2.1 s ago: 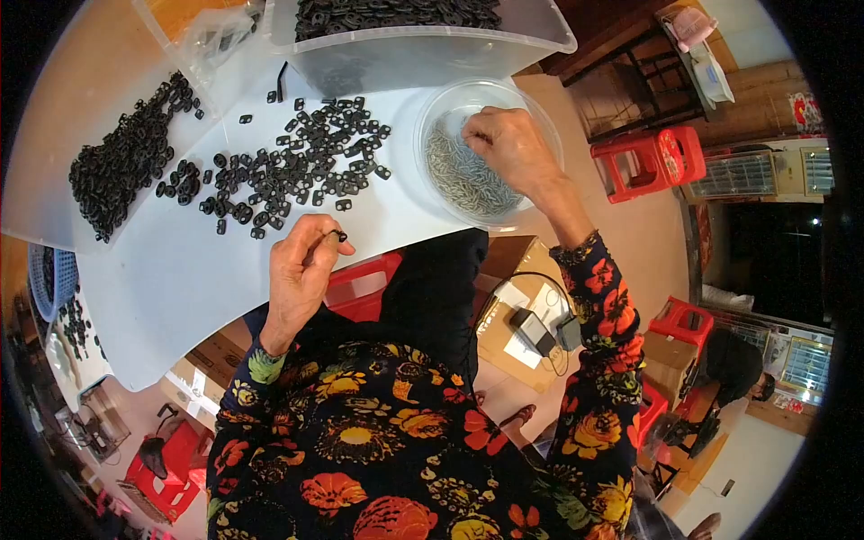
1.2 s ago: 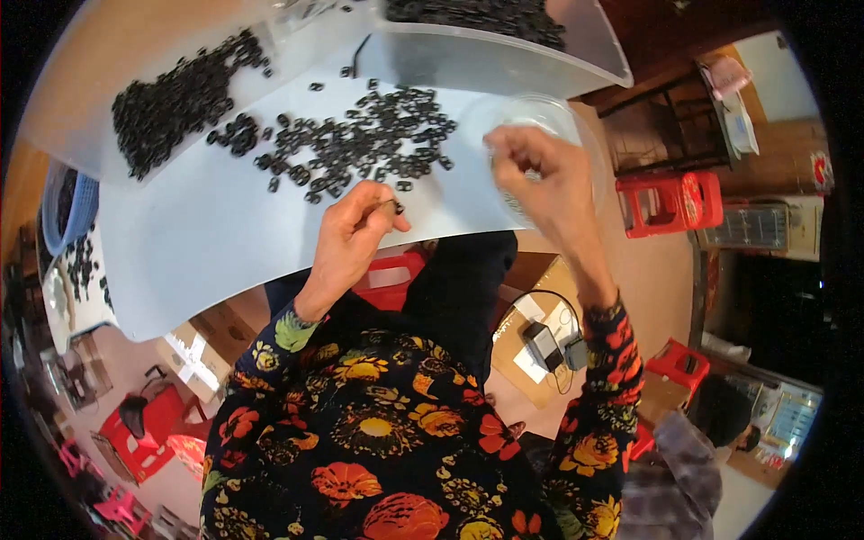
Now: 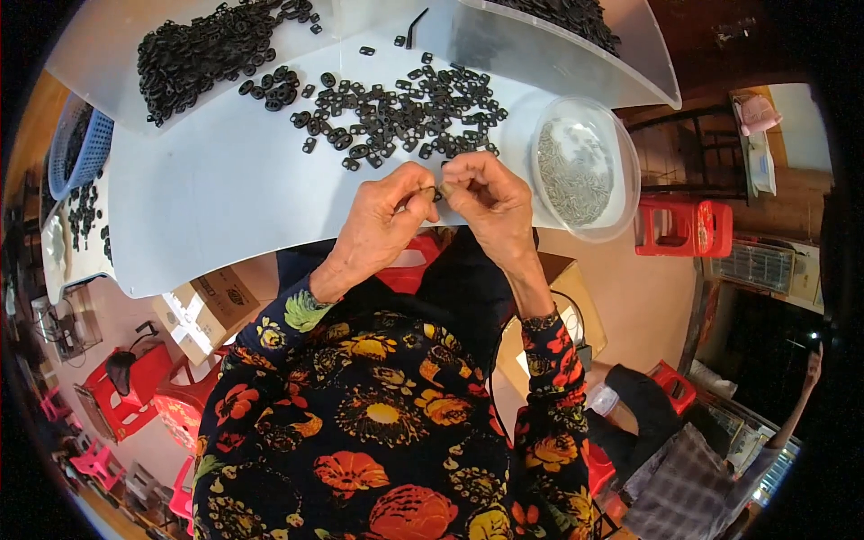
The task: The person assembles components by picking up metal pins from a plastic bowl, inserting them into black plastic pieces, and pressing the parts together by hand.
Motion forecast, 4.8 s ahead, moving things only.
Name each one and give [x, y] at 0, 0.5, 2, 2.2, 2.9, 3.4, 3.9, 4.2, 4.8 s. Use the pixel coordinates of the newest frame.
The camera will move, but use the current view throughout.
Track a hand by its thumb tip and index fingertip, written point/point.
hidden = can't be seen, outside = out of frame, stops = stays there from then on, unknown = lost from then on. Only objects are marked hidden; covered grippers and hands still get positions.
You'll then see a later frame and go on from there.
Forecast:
small black plastic buckle piece: [437, 194] [440, 195] [439, 187] [441, 191] [444, 194] [438, 182] [435, 183] [436, 184] [450, 182]
left hand: [423, 195]/[428, 195] [424, 195]/[428, 192] [419, 191]/[427, 185] [421, 193]/[430, 190] [428, 194]/[431, 195] [428, 186]/[433, 188] [321, 87]/[336, 73] [327, 83]/[331, 79] [278, 85]/[281, 77]
right hand: [449, 189]/[450, 173] [448, 186]/[447, 174] [451, 166]/[446, 174] [446, 179]/[445, 179] [447, 181]/[444, 180] [444, 180]/[445, 179] [437, 185]/[437, 179] [439, 184]/[441, 180] [451, 178]/[452, 175]

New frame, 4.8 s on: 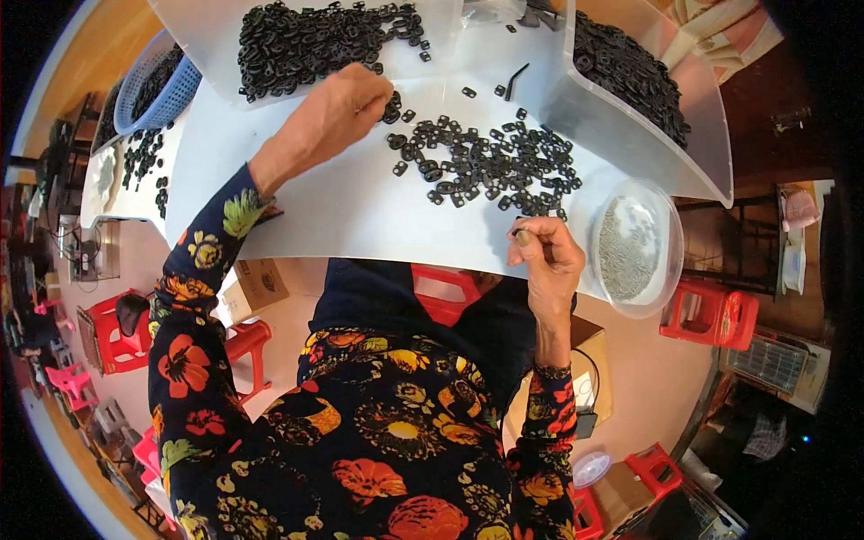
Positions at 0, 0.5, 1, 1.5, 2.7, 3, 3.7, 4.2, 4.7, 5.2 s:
black oval plastic ring: hidden hidden [400, 166] [451, 178] [518, 219] [513, 221] [515, 208] [516, 203] stops
left hand: [380, 100]/[383, 94] [386, 154]/[399, 139] [384, 170]/[397, 158] [441, 173]/[451, 172] [518, 223]/[525, 217] [514, 228]/[519, 229] [508, 199]/[514, 214] [509, 200]/[512, 212] [502, 211]/[510, 201] [504, 194]/[519, 192]
right hand: [520, 232]/[522, 229] [521, 232]/[520, 228] [518, 232]/[520, 228] [520, 234]/[520, 229] [546, 230]/[538, 226] [534, 230]/[532, 228] [532, 228]/[534, 211] [521, 227]/[532, 213] [525, 224]/[533, 213] [518, 225]/[523, 216]

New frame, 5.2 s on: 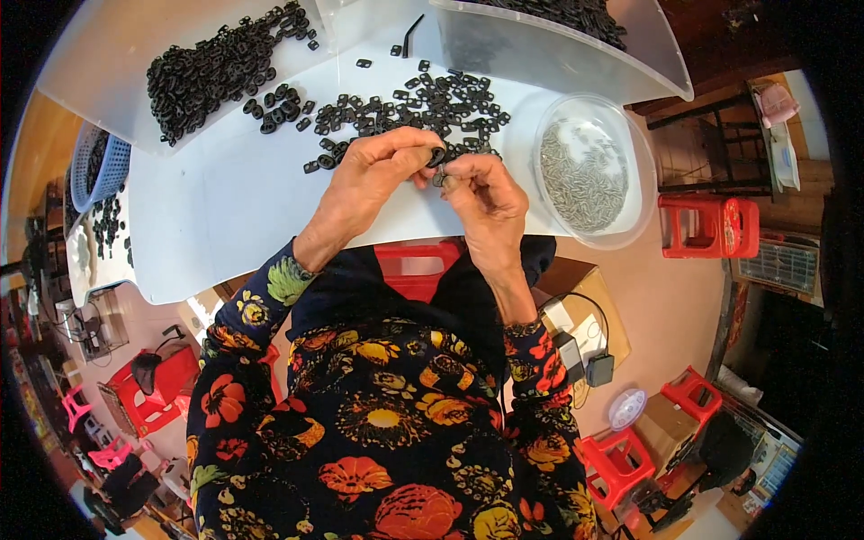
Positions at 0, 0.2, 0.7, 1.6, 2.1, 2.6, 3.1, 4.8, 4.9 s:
black oval plastic ring: [436, 157] [442, 160] [447, 166] [445, 174] [447, 184] [449, 184] [451, 186] hidden hidden
left hand: [422, 153]/[440, 146] [429, 157]/[445, 152] [432, 154]/[444, 154] [435, 167]/[420, 181] [438, 175]/[425, 185] [442, 176]/[427, 186] [443, 180]/[432, 189] [290, 93]/[288, 90] [283, 97]/[283, 90]
right hand: [447, 180]/[449, 170] [447, 181]/[456, 168] [451, 181]/[462, 164] [439, 191]/[446, 162] [434, 201]/[450, 175] [431, 199]/[452, 174] [435, 197]/[457, 180] [459, 189]/[467, 165] [460, 189]/[468, 165]

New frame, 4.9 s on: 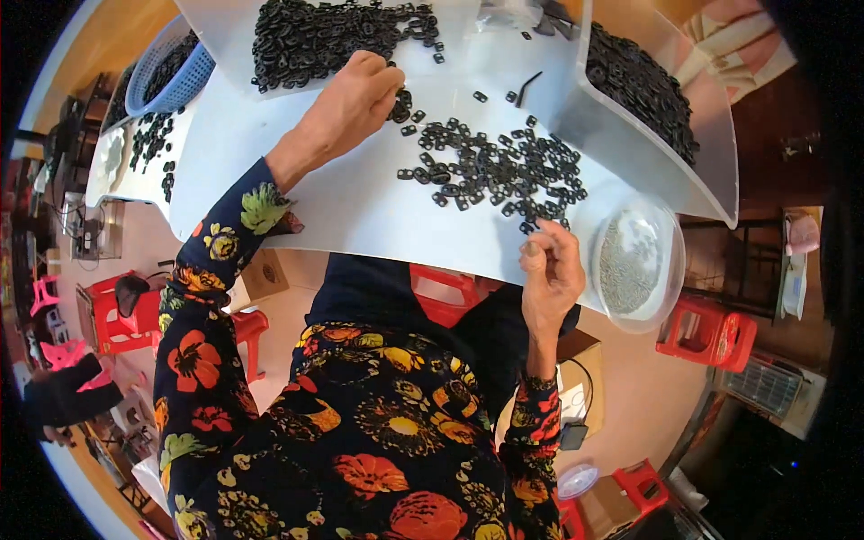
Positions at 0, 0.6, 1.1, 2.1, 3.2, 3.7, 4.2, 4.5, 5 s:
small black plastic buckle piece: hidden hidden hidden [526, 223] [503, 236] [504, 241] stops
left hand: [399, 96]/[403, 90] [414, 111]/[433, 99] [449, 100]/[451, 94] [517, 215]/[521, 222] [500, 234]/[506, 235] [499, 239]/[504, 241] [498, 241]/[505, 244] stops
right hand: [529, 243]/[541, 224] [528, 241]/[540, 226] [525, 241]/[537, 226] [527, 238]/[536, 225] [565, 277]/[569, 264] [634, 250]/[630, 239] [644, 238]/[642, 230] [637, 241]/[636, 234] [623, 234]/[621, 233]

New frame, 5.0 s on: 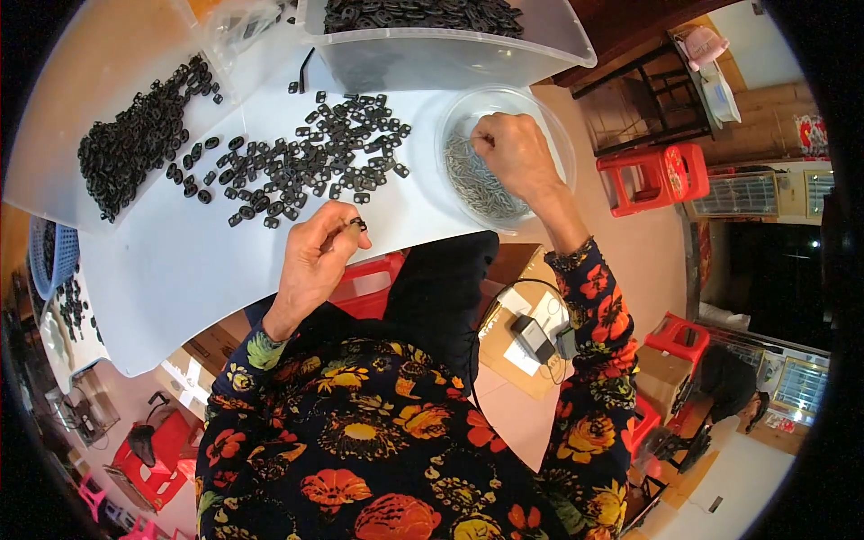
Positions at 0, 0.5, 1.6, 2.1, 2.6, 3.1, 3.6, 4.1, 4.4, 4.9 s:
small black plastic buckle piece: [359, 224] [360, 222] [357, 211] [354, 212] [355, 212] [358, 212] [354, 212] stops
small metal pin: hidden [481, 133] [358, 200] [354, 203] [355, 205] hidden hidden hidden hidden hidden
left hand: [353, 227]/[356, 223] [353, 226]/[358, 226] [346, 218]/[354, 217] [347, 218]/[352, 218] [349, 218]/[352, 220] [350, 222]/[358, 215] [349, 221]/[356, 215] [348, 218]/[354, 214] [347, 218]/[354, 213] [339, 212]/[351, 217]
right hand: [482, 139]/[481, 139] [489, 137]/[493, 132] [365, 200]/[365, 188] [363, 198]/[363, 185] [363, 204]/[362, 189] [363, 203]/[362, 203] [364, 196]/[364, 199] [359, 198]/[362, 203] [360, 200]/[360, 201] [356, 210]/[358, 205]

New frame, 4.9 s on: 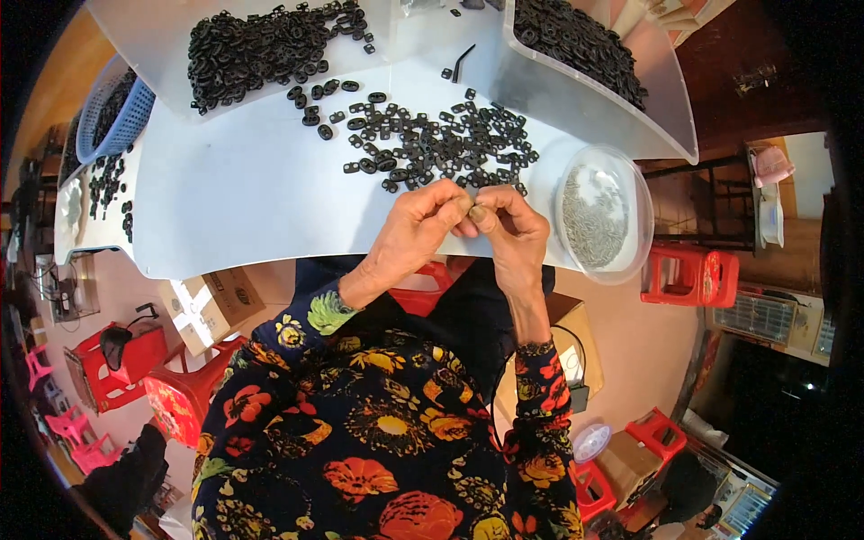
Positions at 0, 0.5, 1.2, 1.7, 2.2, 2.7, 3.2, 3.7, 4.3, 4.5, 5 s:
small black plastic buckle piece: [473, 202] [488, 211] [482, 211] [478, 196] [478, 197] [485, 197] [489, 194] [482, 198] [489, 190] stops
black oval plastic ring: hidden hidden [430, 127] [478, 177] [484, 179] [489, 189] [492, 188] [485, 194] [491, 187] stops
left hand: [462, 203]/[468, 212] [371, 107]/[372, 103] [423, 127]/[425, 127] [469, 165]/[480, 176] [475, 176]/[476, 177] [479, 186]/[480, 186] [483, 186]/[474, 195] [481, 182]/[468, 195] [485, 184]/[470, 194] [486, 184]/[470, 193] [484, 177]/[471, 191]
right hand: [476, 207]/[479, 203] [487, 209]/[487, 196] [483, 211]/[482, 197] [484, 202]/[491, 185] [482, 202]/[493, 182] [484, 203]/[496, 181] [485, 204]/[498, 181] [466, 210]/[485, 183] [480, 203]/[499, 175] stops

